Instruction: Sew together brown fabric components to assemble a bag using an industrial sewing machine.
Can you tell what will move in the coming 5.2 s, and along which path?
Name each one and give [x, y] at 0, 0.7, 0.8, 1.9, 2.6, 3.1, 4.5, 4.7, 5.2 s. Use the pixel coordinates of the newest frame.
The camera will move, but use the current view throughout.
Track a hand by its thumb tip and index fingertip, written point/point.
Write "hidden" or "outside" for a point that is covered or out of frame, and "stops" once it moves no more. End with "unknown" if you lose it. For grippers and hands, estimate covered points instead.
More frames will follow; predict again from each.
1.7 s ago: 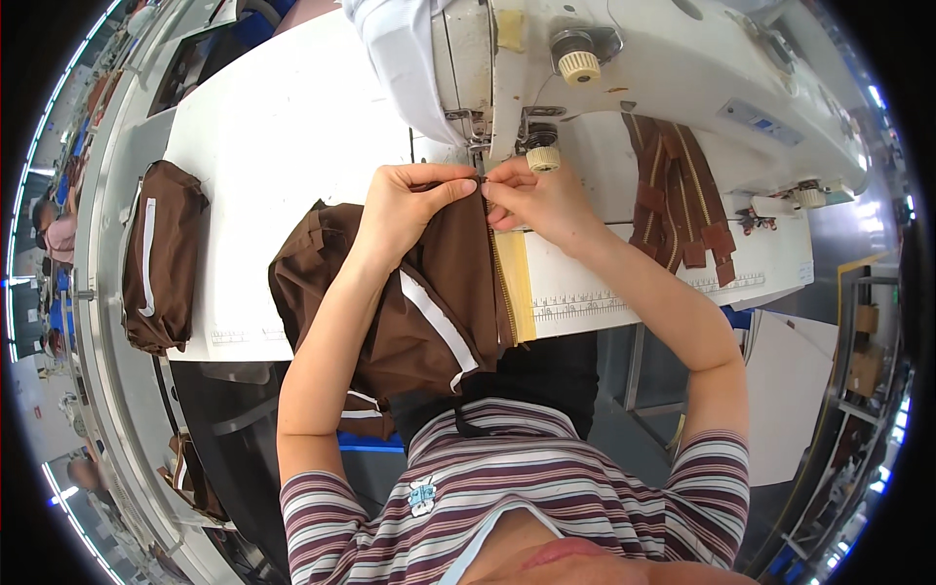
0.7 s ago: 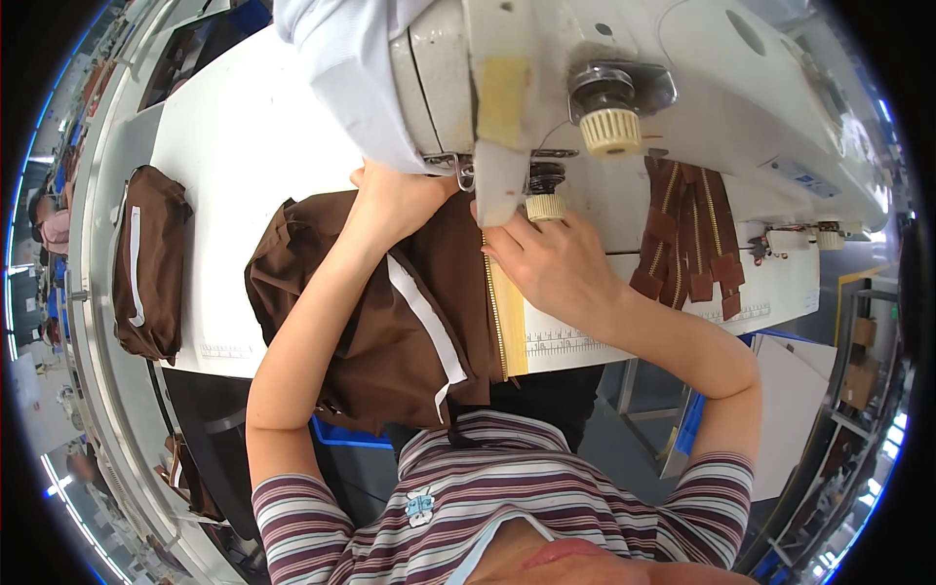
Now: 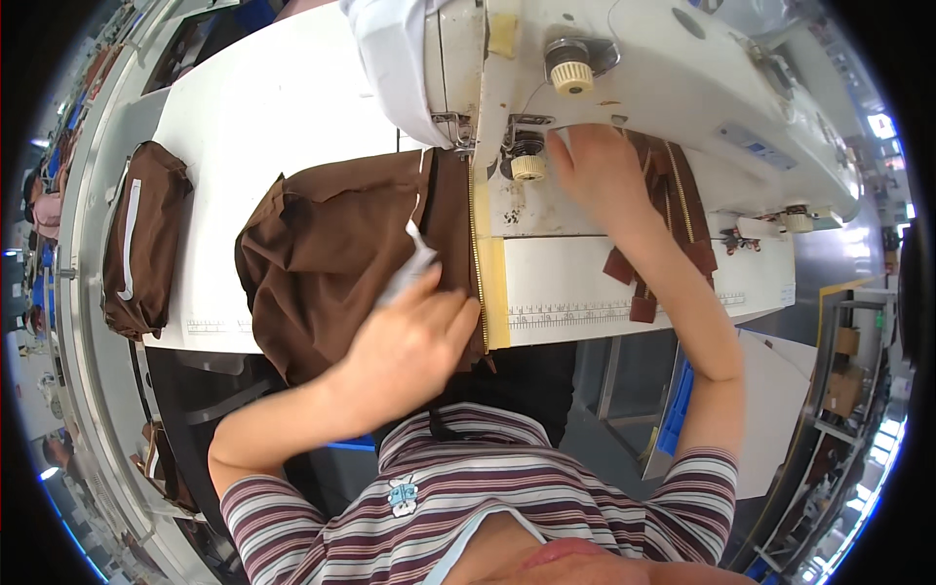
brown fabric bag with white strips: [355, 263] [332, 198] [318, 216] [348, 258] [341, 186] [300, 154] [305, 116] [302, 104] [334, 115]
brown zipper with gold teeth: [477, 256] [471, 276] [470, 273] [479, 263] [477, 242] [471, 277] [468, 270] [476, 262] [478, 253]
left hand: [456, 345]/[467, 299] [313, 249]/[317, 246] [343, 288]/[348, 283] [439, 376]/[462, 357] [437, 277]/[451, 260] [431, 218]/[437, 205] [414, 213]/[432, 197] [412, 174]/[432, 158] [377, 67]/[395, 52]
right hand: [553, 144]/[557, 123] [491, 348]/[478, 335] [491, 349]/[477, 336] [504, 352]/[490, 340] [498, 305]/[489, 282] [497, 270]/[485, 253] [474, 272]/[460, 237] [473, 236]/[464, 198] [484, 239]/[475, 201]

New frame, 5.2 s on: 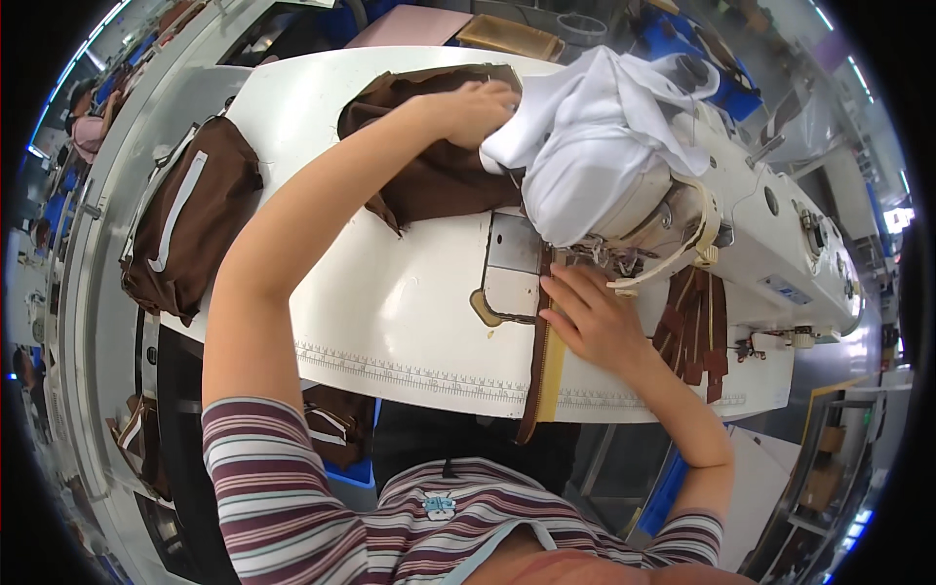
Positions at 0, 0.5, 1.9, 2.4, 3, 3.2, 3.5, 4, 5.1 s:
brown fabric bag with white strips: [431, 158] [383, 228] [411, 274] [410, 254] [432, 258] [450, 244] [435, 281] [433, 263] [427, 166]
brown zipper with gold teeth: [541, 329] [541, 379] [533, 358] [535, 348] [536, 336] [535, 336] [541, 335] [537, 316] [546, 273]
left hand: [484, 126]/[503, 117] [433, 352]/[430, 355] [509, 270]/[530, 264] [504, 273]/[529, 255] [461, 378]/[465, 360] [449, 266]/[442, 255] [493, 436]/[497, 432] [497, 397]/[517, 383] [519, 272]/[529, 267]
right hand: [548, 317]/[550, 282] [519, 318]/[515, 295] [545, 322]/[536, 298] [549, 307]/[543, 284] [547, 410]/[539, 391] [533, 429]/[529, 414] [538, 442]/[530, 429] [543, 406]/[538, 388] [566, 304]/[561, 288]

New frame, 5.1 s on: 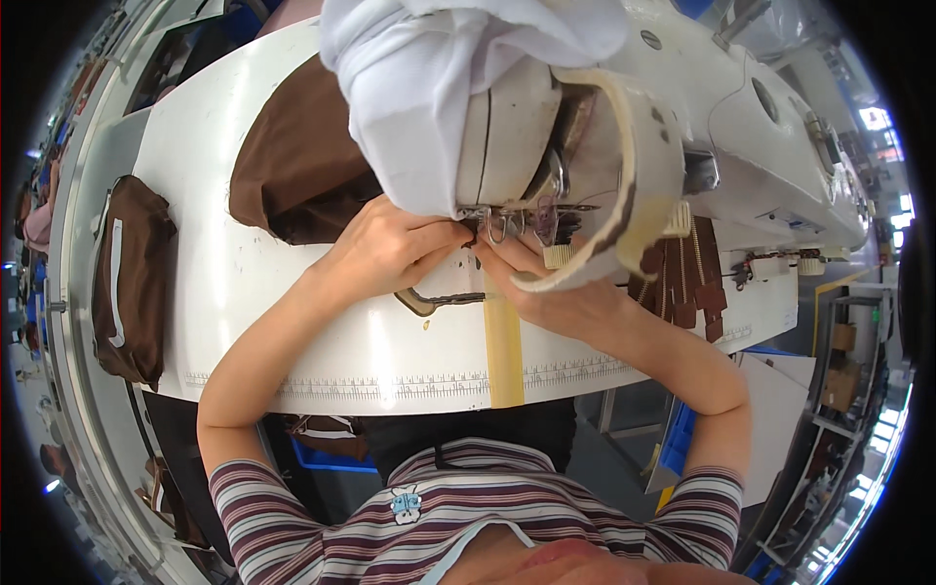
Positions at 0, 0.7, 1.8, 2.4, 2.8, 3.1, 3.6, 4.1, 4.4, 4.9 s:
brown fabric bag with white strips: [304, 161] [298, 158] [287, 180] [299, 199] [292, 156] [301, 154] [273, 158] [248, 365] [314, 338] [300, 420]
brown zipper with gold teeth: [477, 238] [471, 232] [470, 231] [474, 233] [471, 227] [462, 230] [444, 235] [421, 242] [435, 238] hidden
left hand: [446, 246]/[454, 237] [441, 239]/[454, 230] [441, 225]/[445, 217] [453, 254]/[462, 244] [444, 246]/[459, 235] [438, 244]/[460, 230] [417, 212]/[430, 199] [369, 352]/[373, 337] [285, 275]/[252, 241] [287, 438]/[268, 429]
right hand: [510, 269]/[499, 253] [524, 242]/[516, 229] [503, 271]/[495, 260] [509, 268]/[492, 252] [508, 255]/[491, 233] [527, 259]/[517, 248] [496, 253]/[478, 234] [402, 337]/[401, 332] [438, 406]/[426, 421] [525, 350]/[512, 343]

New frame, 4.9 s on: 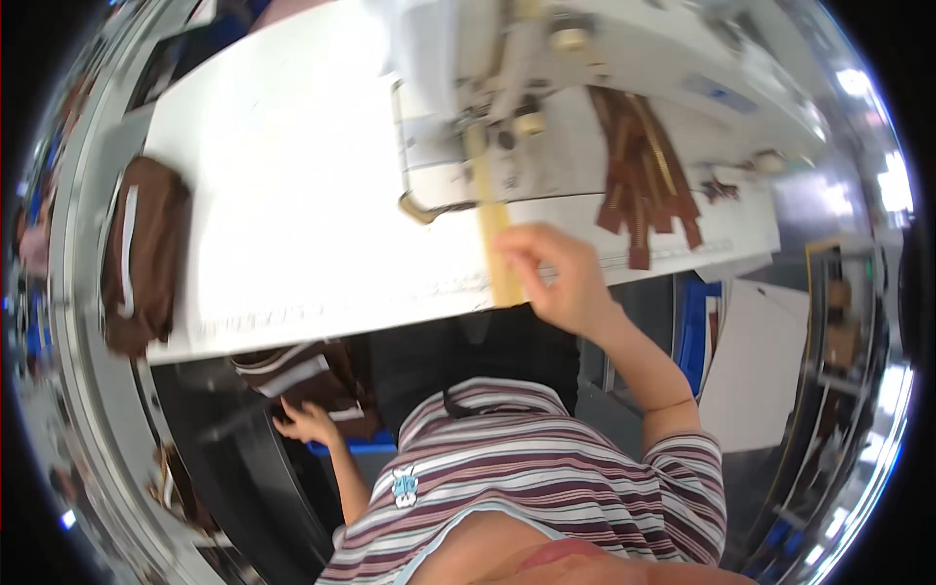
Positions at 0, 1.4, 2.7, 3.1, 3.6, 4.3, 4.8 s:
brown fabric bag with white strips: [310, 380] [270, 421] stops
brown zipper with gold teeth: hidden [574, 144] [417, 377] [446, 357] [432, 342] [354, 347] [458, 338]
brown fabric bag with white strips: [145, 254] [145, 254] [145, 254] [153, 238] [167, 226] [198, 216] [340, 252]
left hand: [297, 403]/[278, 393] [557, 148]/[566, 136] [343, 393]/[337, 393] [107, 301]/[107, 320] [169, 246]/[160, 252] [112, 278]/[109, 267] [236, 220]/[234, 177]
right hand: [529, 250]/[517, 240] [612, 87]/[613, 77] [469, 382]/[461, 363] [463, 345]/[451, 351] [417, 311]/[408, 314] [240, 254]/[262, 260] [411, 285]/[439, 299]

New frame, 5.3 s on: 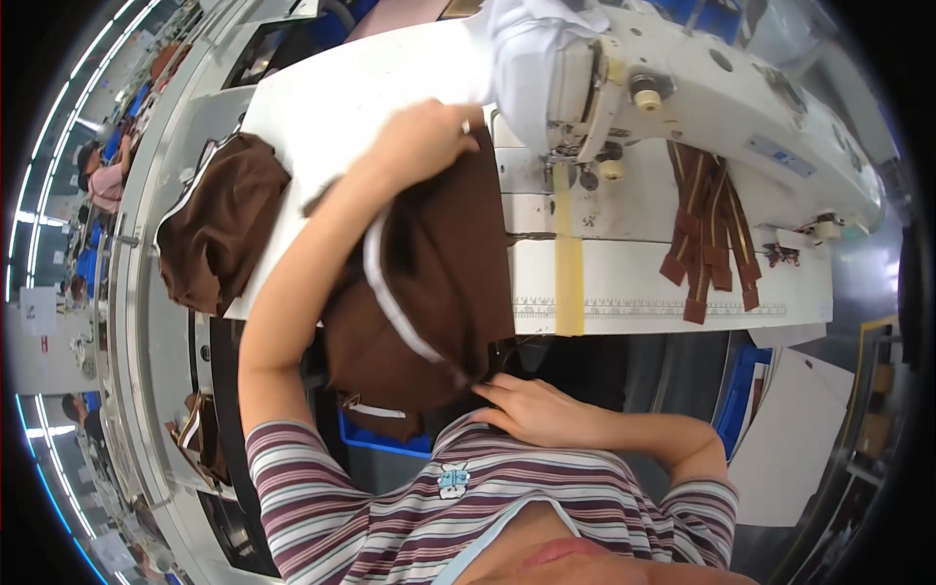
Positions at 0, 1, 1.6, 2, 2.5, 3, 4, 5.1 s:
brown zipper with gold teeth: [500, 355] [559, 275] [558, 273] [556, 277] [553, 277] [551, 256] [550, 263] [548, 266]
brown fabric bag with white strips: [424, 278] [464, 295] [463, 295] [456, 294] [452, 286] [448, 258] [454, 232] [449, 225]
left hand: [472, 142]/[471, 130] [535, 194]/[535, 185] [535, 197]/[539, 188] [527, 190]/[523, 179] [518, 171]/[524, 144] [530, 379]/[552, 324] [504, 339]/[519, 322] [490, 310]/[497, 302]
right hand: [490, 407]/[481, 396] [554, 197]/[552, 203] [551, 200]/[552, 204] [561, 242]/[550, 216] [562, 234]/[548, 200] [638, 179]/[633, 157] [559, 357]/[552, 344] [561, 335]/[552, 330]

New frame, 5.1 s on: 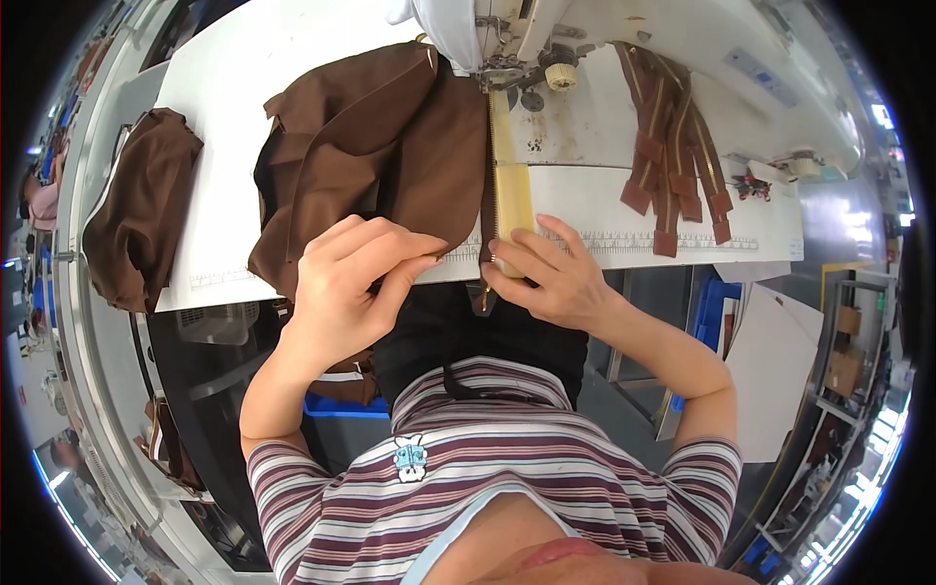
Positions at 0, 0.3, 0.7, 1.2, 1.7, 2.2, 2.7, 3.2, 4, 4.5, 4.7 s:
brown zipper with gold teeth: [488, 197] [477, 206] [487, 196] [500, 194] [497, 178] [494, 217] [497, 184] [501, 186] [501, 202] [502, 195] [495, 195]
brown fabric bag with white strips: [369, 164] [368, 165] [373, 169] [376, 168] [372, 135] [322, 105] [347, 67] [337, 54] [332, 27] [356, 39] [334, 30]
left hand: [422, 255]/[429, 244] [417, 253]/[426, 242] [432, 289]/[450, 270] [460, 298]/[481, 273] [456, 240]/[476, 217] [458, 168]/[466, 151] [455, 139]/[470, 130] [446, 130]/[466, 110] [418, 106]/[437, 96] outside outside
right hand: [512, 274]/[500, 270] [486, 287]/[486, 288] [501, 289]/[490, 278] [527, 299]/[513, 275] [520, 247]/[506, 230] [517, 193]/[497, 174] [521, 183]/[502, 165] [517, 158]/[495, 143] [495, 188]/[480, 152] [503, 184]/[493, 152] [496, 190]/[486, 165]

